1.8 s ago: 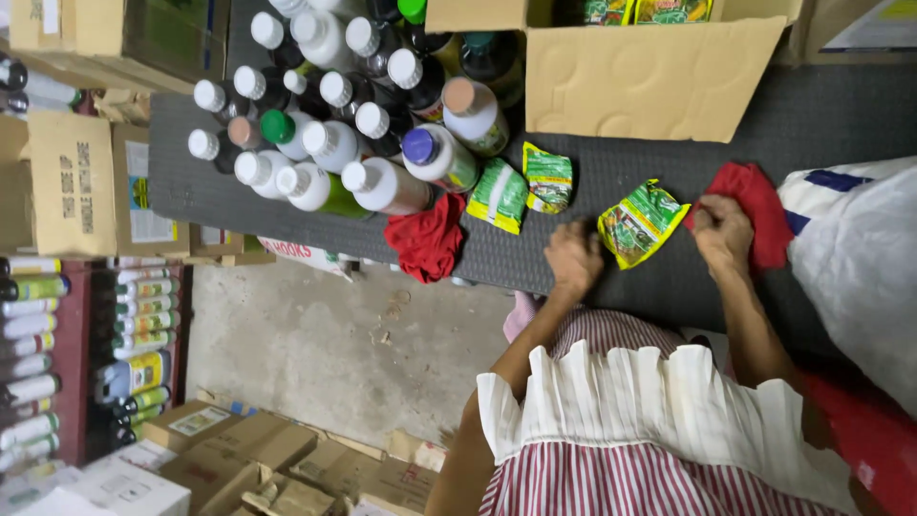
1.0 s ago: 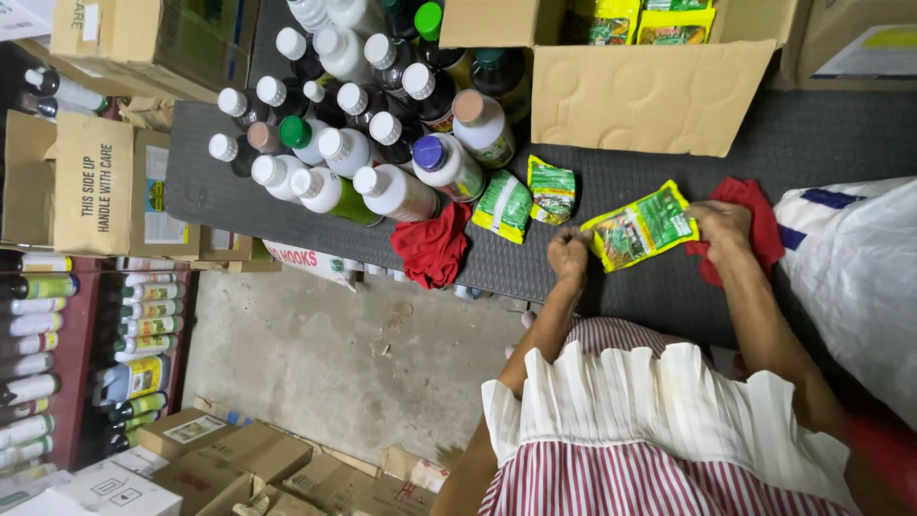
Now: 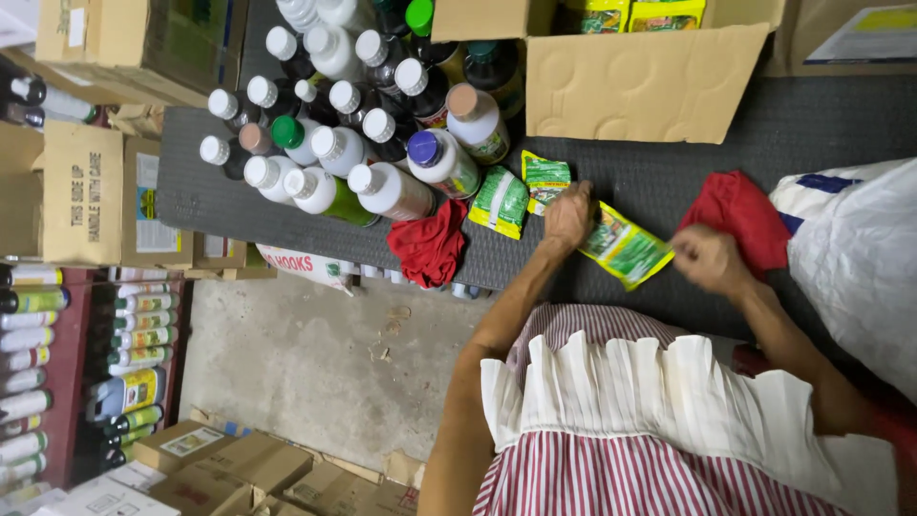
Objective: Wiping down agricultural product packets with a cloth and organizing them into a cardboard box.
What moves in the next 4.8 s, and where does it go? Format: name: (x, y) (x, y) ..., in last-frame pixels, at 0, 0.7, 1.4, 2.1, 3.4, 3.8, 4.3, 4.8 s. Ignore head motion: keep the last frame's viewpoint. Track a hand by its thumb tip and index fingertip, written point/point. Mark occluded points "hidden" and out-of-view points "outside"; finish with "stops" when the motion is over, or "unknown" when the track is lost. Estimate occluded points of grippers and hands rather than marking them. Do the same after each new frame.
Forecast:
green and yellow product packet: (623, 245) (660, 205) (675, 203) (656, 217) (654, 208) (649, 201) (648, 224) (653, 213)
red cloth: (736, 218) (736, 218) (736, 218) (736, 218) (736, 218) (741, 200) (675, 189) (723, 192)
left hand: (594, 206)/(589, 191) (615, 195)/(607, 185) (623, 184)/(626, 186) (638, 175)/(638, 162) (635, 165)/(634, 156) (621, 177)/(614, 153) (622, 185)/(608, 182) (620, 182)/(612, 180)
right hand: (677, 254)/(673, 244) (663, 256)/(649, 264) (701, 237)/(681, 245) (640, 276)/(638, 286) (695, 168)/(697, 167) (697, 199)/(732, 164) (638, 185)/(633, 163) (680, 193)/(673, 169)

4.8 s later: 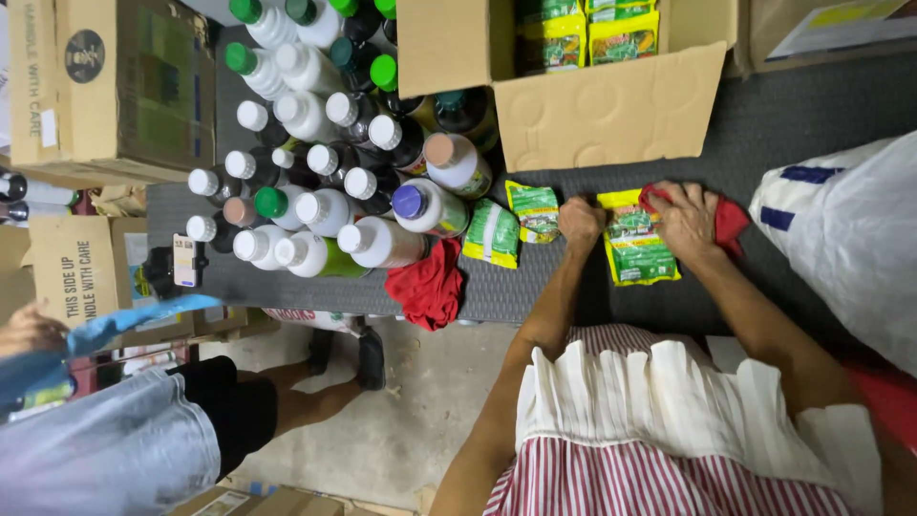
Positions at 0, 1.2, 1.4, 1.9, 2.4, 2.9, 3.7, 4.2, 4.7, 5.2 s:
green and yellow product packet: (638, 236) (640, 237) (639, 240) (645, 236) (642, 231) (645, 238) (661, 202) (656, 211) (648, 210) (651, 200)
red cloth: (701, 219) (703, 199) (694, 227) (678, 199) (716, 230) (709, 275) (644, 197) (728, 177) (705, 194) (709, 216)
left hand: (599, 211)/(591, 208) (604, 209)/(592, 204) (600, 209)/(593, 202) (606, 201)/(598, 200) (602, 199)/(595, 192) (631, 204)/(619, 168) (598, 218)/(599, 213) (619, 218)/(609, 220) (612, 213)/(604, 212) (609, 198)/(601, 197)
right hand: (660, 220)/(648, 197) (670, 180)/(663, 176) (661, 215)/(646, 206) (643, 190)/(636, 177) (722, 194)/(716, 177) (731, 245)/(734, 224) (619, 211)/(619, 202) (706, 166)/(702, 152) (665, 177)/(667, 160) (679, 209)/(683, 187)

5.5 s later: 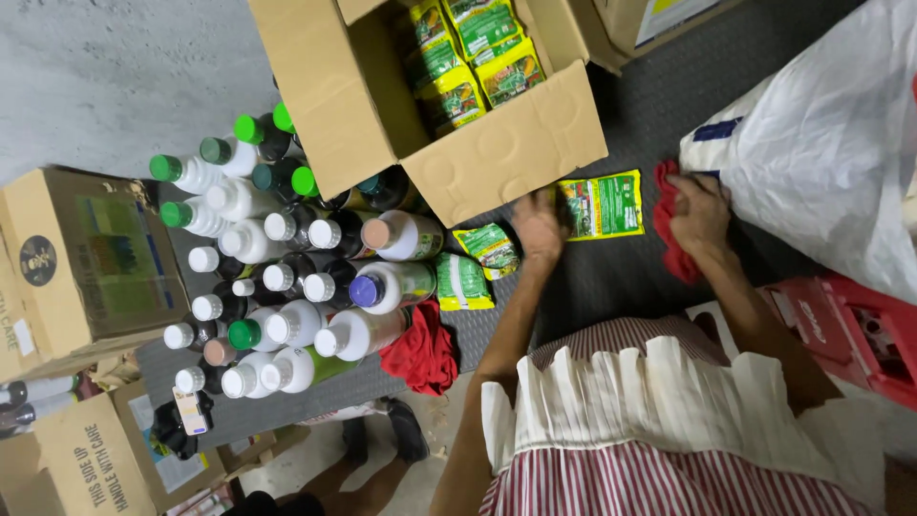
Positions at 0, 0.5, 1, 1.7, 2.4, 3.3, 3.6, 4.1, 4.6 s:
green and yellow product packet: (596, 206) (594, 198) (593, 202) (592, 200) (603, 201) (603, 201) (602, 198) (618, 197) (621, 216)
red cloth: (676, 221) (669, 222) (670, 213) (664, 234) (615, 216) (614, 210) (619, 223) (669, 261) (707, 270)
left hand: (565, 227)/(546, 187) (614, 186)/(621, 167) (615, 190)/(625, 169) (614, 187)/(623, 166) (565, 221)/(549, 197) (566, 217)/(549, 192) (556, 197)/(544, 196) (596, 188)/(591, 180) (572, 251)/(584, 237)
right hand: (681, 202)/(669, 183) (640, 222)/(636, 199) (645, 210)/(639, 182) (635, 232)/(631, 210) (569, 228)/(558, 205) (577, 222)/(569, 198) (583, 239)/(563, 224) (682, 244)/(671, 222) (718, 250)/(713, 227)

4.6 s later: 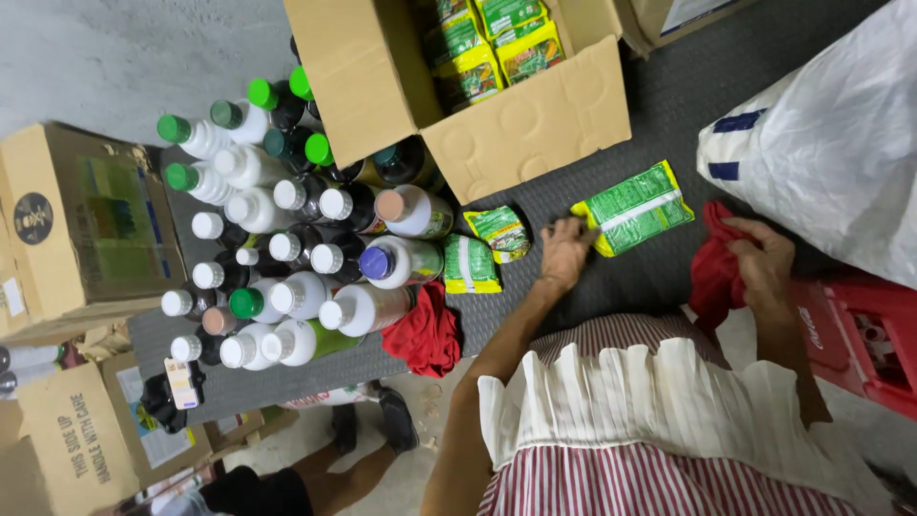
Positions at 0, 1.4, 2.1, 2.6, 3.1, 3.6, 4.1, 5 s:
green and yellow product packet: (635, 209) (645, 207) (657, 211) (652, 208) (651, 208) (646, 221) (646, 227) (655, 238)
red cloth: (719, 267) (648, 229) (652, 246) (654, 261) (632, 263) (672, 271) (684, 267) (697, 292)
left hand: (584, 243)/(596, 229) (601, 244)/(578, 233) (590, 225)/(584, 218) (594, 214)/(580, 202) (591, 211)/(577, 202) (606, 243)/(581, 234) (608, 260)/(589, 242) (603, 249)/(593, 239)
right hand: (732, 247)/(727, 224) (609, 249)/(588, 228) (631, 233)/(618, 216) (617, 269)/(603, 244) (614, 263)/(600, 243) (672, 253)/(659, 244) (675, 260)/(670, 232) (694, 281)/(692, 270)

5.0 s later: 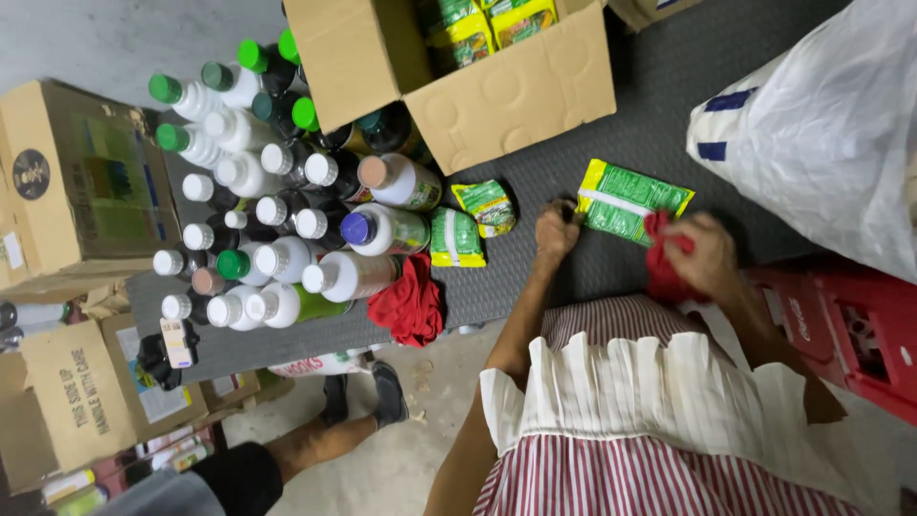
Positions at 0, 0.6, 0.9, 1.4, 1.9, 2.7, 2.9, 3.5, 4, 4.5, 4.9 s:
green and yellow product packet: (632, 204) (639, 190) (645, 193) (638, 185) (625, 184) (621, 168) (621, 179) (529, 57) outside outside (519, 3)
red cloth: (671, 258) (625, 212) (625, 219) (619, 220) (675, 249) (718, 195) stops
left hand: (580, 214)/(571, 204) (571, 213)/(563, 207) (572, 208)/(560, 202) (573, 209)/(562, 201) (569, 208)/(563, 200) (627, 191)/(631, 182) (576, 183)/(556, 161) (469, 62)/(477, 58) outside outside (440, 114)/(452, 110)
right hand: (665, 245)/(664, 234) (592, 203)/(580, 192) (589, 216)/(580, 195) (578, 214)/(574, 194) (672, 234)/(659, 221) (629, 188)/(640, 181) (632, 183)/(628, 163) (554, 43)/(527, 21) outside outside (496, 166)/(486, 168)

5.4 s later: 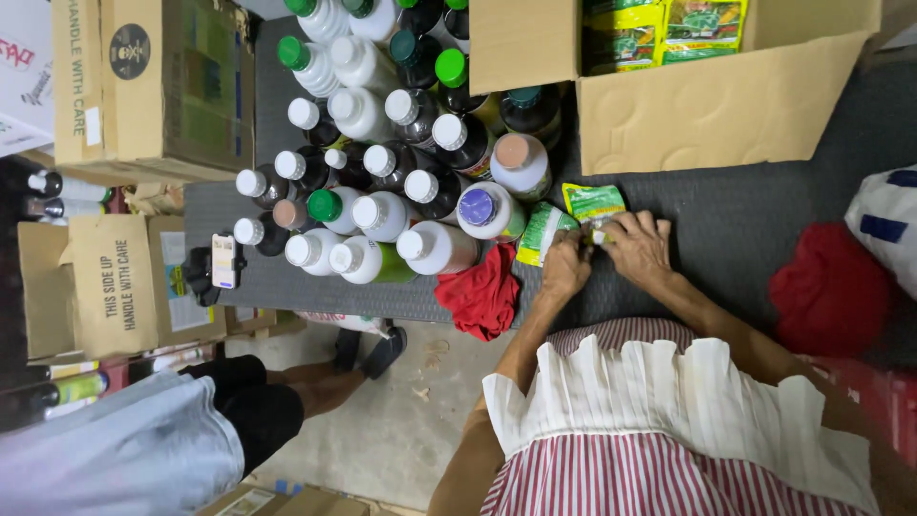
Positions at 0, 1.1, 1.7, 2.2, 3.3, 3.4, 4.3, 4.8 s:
crumpled green and yellow product packet: (595, 211) (697, 233) (687, 239) (687, 247) (702, 229) (703, 229) (696, 254) (701, 268)
left hand: (588, 248)/(586, 231) (667, 216)/(674, 210) (664, 218)/(657, 216) (671, 229)/(669, 223) (667, 242)/(655, 243) (675, 245)/(661, 244) (660, 240)/(654, 232) (691, 241)/(700, 234)
right hand: (603, 247)/(604, 233) (744, 275)/(737, 269) (743, 284)/(741, 280) (746, 255)/(735, 259) (755, 237)/(760, 260) (738, 241)/(745, 263) (762, 275)/(766, 271) (734, 248)/(721, 239)

